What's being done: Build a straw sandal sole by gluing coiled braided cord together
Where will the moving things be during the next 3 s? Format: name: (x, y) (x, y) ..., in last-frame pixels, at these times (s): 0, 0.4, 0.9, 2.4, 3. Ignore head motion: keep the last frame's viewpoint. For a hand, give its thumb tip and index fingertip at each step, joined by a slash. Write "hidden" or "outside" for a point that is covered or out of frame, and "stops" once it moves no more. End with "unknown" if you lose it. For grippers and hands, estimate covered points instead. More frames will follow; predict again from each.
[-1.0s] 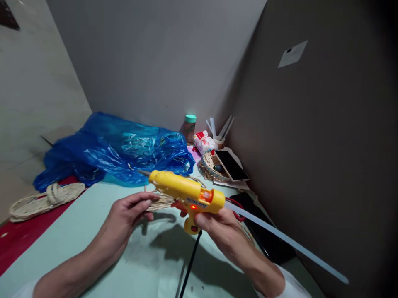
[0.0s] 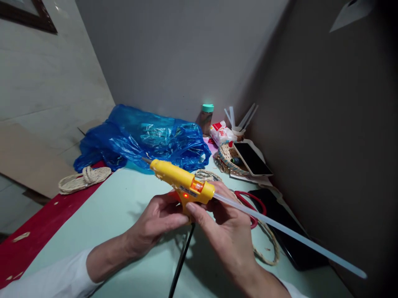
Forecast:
yellow hot glue gun: (185, 184) (169, 173) (179, 185) (185, 193) (183, 183)
coiled braided straw sole: (192, 188) (199, 188) (205, 204) (205, 213) (202, 204)
left hand: (193, 216)/(201, 200) (184, 195)/(186, 188) (191, 213)/(193, 202) (194, 222)/(197, 216) (196, 213)/(198, 206)
right hand: (189, 202)/(190, 192) (215, 208)/(209, 196) (219, 203)/(211, 191) unknown

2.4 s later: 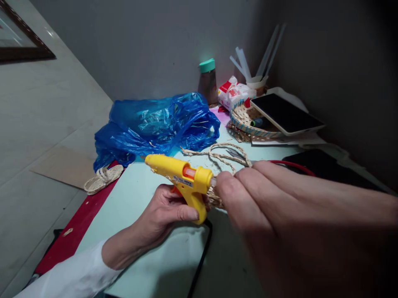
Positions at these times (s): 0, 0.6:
yellow hot glue gun: (183, 177) (177, 166)
coiled braided straw sole: (215, 199) (205, 188)
left hand: (200, 212)/(205, 204) (197, 201)/(202, 191)

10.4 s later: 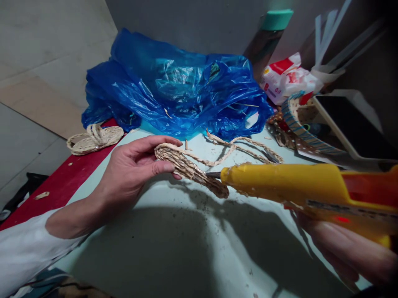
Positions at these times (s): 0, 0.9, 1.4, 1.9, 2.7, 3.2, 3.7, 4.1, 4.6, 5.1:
yellow hot glue gun: hidden hidden (228, 213) (230, 237) stops
coiled braided straw sole: (190, 170) (175, 141) (182, 157) (194, 192) (197, 200) (197, 199) (197, 195) (197, 197) (205, 197) (206, 198)
left hand: (181, 165)/(181, 145) (164, 139)/(158, 113) (167, 151)/(164, 135) (178, 173)/(189, 158) (189, 186)/(197, 177) (190, 187)/(196, 181) (200, 192)/(204, 180) (201, 195)/(205, 183) (209, 201)/(212, 180) (205, 196)/(202, 181)

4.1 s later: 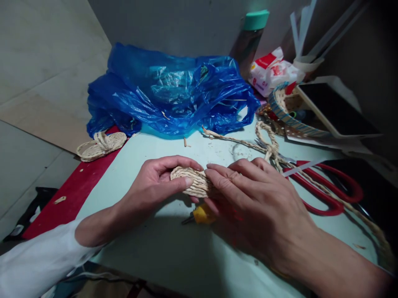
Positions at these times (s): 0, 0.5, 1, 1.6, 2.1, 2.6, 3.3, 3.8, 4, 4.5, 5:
coiled braided straw sole: (198, 183) (204, 182) (205, 183) (203, 185) (207, 181) (212, 180) (209, 181) (202, 183) (200, 185) stops
left hand: (200, 180)/(203, 170) (208, 184)/(209, 167) (204, 180)/(201, 168) (203, 180)/(201, 172) (207, 176)/(204, 163) (209, 196)/(217, 160) (201, 173)/(199, 149) (202, 174)/(197, 157) (201, 178)/(196, 159) (203, 178)/(194, 159) (204, 176)/(198, 157)
right hand: (209, 190)/(207, 180) (215, 187)/(213, 180) (217, 193)/(215, 177) (217, 194)/(228, 198) (221, 191)/(229, 193) (228, 187)/(229, 180) (224, 191)/(226, 184) (212, 197)/(207, 172) (211, 197)/(205, 176) stops

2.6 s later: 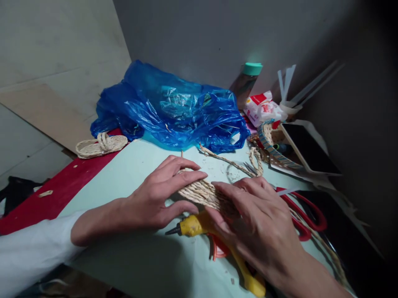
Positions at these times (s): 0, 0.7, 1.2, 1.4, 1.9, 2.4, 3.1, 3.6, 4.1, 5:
coiled braided straw sole: (202, 194) (200, 194) (193, 195) (191, 196) (190, 197) (190, 196) (189, 196) (193, 194) (191, 194) (203, 182)
left hand: (197, 208)/(209, 176) (194, 185)/(195, 164) (194, 186)/(192, 171) (193, 190)/(191, 172) (194, 190)/(189, 172) (196, 188)/(193, 171) (198, 202)/(190, 175) (199, 194)/(189, 166) (198, 198)/(189, 172) (192, 177)/(196, 164)
right hand: (215, 202)/(216, 195) (211, 205)/(214, 198) (200, 209)/(199, 186) (199, 209)/(197, 189) (198, 211)/(197, 194) (199, 210)/(198, 191) (197, 211)/(197, 195) (201, 207)/(205, 185) (205, 207)/(207, 195) (229, 190)/(226, 185)

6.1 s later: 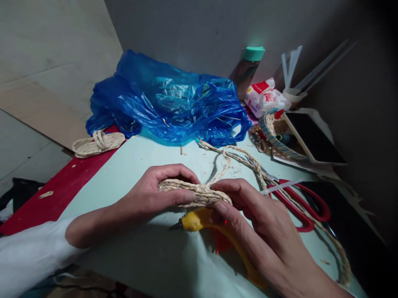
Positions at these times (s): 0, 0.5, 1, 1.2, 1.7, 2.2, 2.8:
coiled braided straw sole: (196, 194) (196, 203) (198, 211) (199, 212) (196, 203) (216, 200) (235, 178)
left hand: (201, 195)/(198, 189) (198, 202)/(201, 201) (202, 208)/(205, 196) (203, 210)/(207, 197) (200, 199)/(202, 192) (222, 194)/(210, 177) (207, 121)/(199, 128)
right hand: (217, 206)/(211, 201) (222, 186)/(221, 189) (221, 197)/(224, 199) (222, 197)/(226, 199) (210, 221)/(217, 193) (217, 215)/(236, 188) (238, 188)/(255, 168)

